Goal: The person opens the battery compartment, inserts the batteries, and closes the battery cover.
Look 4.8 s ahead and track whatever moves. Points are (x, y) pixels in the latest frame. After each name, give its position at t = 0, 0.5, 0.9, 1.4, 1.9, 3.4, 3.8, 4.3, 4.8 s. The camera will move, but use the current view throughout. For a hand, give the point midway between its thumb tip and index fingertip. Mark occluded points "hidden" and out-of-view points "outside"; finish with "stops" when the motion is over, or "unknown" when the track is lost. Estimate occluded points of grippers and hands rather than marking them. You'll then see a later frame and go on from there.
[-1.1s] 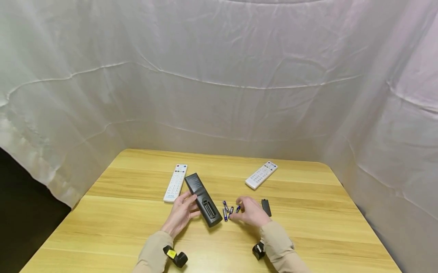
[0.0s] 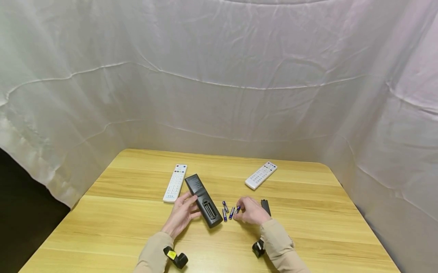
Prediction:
black remote control: (203, 201) (204, 201) (204, 201) (205, 201) (207, 201) (212, 201) stops
blue and silver battery: (238, 210) (241, 209) (241, 207) (240, 206) (239, 202) (221, 210) stops
left hand: (199, 193) (199, 193) (200, 193) (200, 193) (202, 192) (208, 193) stops
right hand: (237, 213) (238, 213) (239, 210) (240, 203) (235, 203) (225, 216) (225, 219) stops

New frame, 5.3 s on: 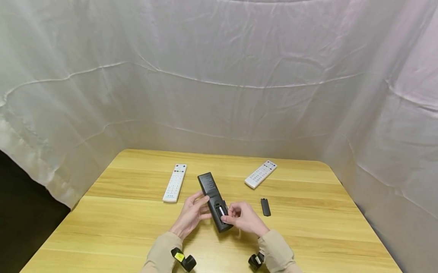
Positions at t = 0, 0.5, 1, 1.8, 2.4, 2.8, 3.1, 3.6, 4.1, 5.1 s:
blue and silver battery: (232, 211) (232, 211) (232, 211) (232, 211) (233, 208) (234, 210) (235, 212) (237, 211) (241, 198) (229, 205)
right hand: (228, 219) (227, 218) (228, 215) (234, 206) (231, 209) (234, 212) (235, 216) (238, 214) (240, 198) (230, 204)

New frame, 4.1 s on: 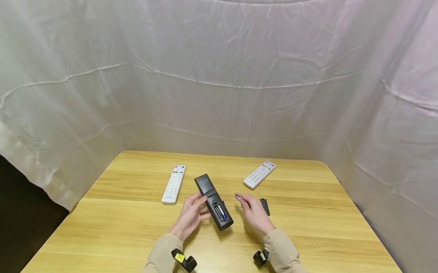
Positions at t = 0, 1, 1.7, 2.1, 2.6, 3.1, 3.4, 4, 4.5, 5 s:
blue and silver battery: (240, 198) (227, 205) (225, 205) (223, 208) (224, 209) (224, 209) (224, 209) hidden hidden hidden
right hand: (239, 198) (228, 204) (227, 204) (222, 209) stops

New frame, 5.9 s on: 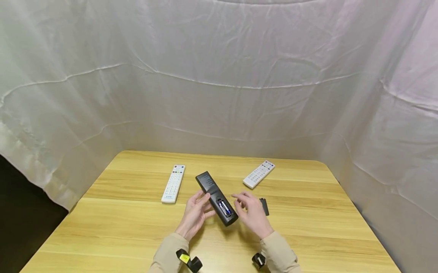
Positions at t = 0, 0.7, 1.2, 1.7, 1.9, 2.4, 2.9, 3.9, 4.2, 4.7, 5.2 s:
black battery cover: (264, 206) (263, 205) (264, 205) (264, 206) (264, 206) (262, 202) (250, 192) (236, 197) (233, 199) (231, 202) (230, 204)
right hand: (235, 200) (262, 203) (263, 204) (263, 205) (264, 205) (261, 202) (250, 193) (235, 198) (233, 200) (231, 202) (231, 203)

